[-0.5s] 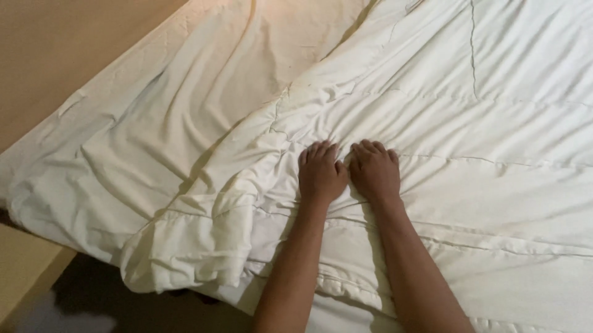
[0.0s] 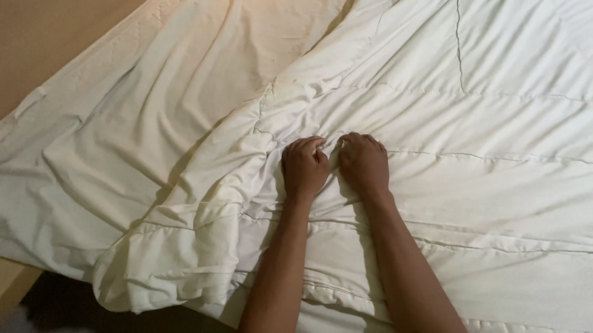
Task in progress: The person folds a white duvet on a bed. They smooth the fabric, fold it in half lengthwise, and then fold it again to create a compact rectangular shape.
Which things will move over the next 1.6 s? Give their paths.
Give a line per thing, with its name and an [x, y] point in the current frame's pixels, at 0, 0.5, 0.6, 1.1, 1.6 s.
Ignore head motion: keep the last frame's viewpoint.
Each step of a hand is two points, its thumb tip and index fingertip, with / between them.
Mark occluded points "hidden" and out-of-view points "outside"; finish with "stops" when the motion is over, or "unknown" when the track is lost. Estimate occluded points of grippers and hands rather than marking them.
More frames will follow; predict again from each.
left hand: [319, 151]/[323, 141] [317, 138]/[324, 152] [313, 138]/[323, 152] [322, 152]/[326, 143] [322, 159]/[321, 151]
right hand: [344, 152]/[342, 141] [343, 141]/[344, 157] [345, 140]/[345, 159] [352, 148]/[353, 137] [347, 158]/[359, 146]

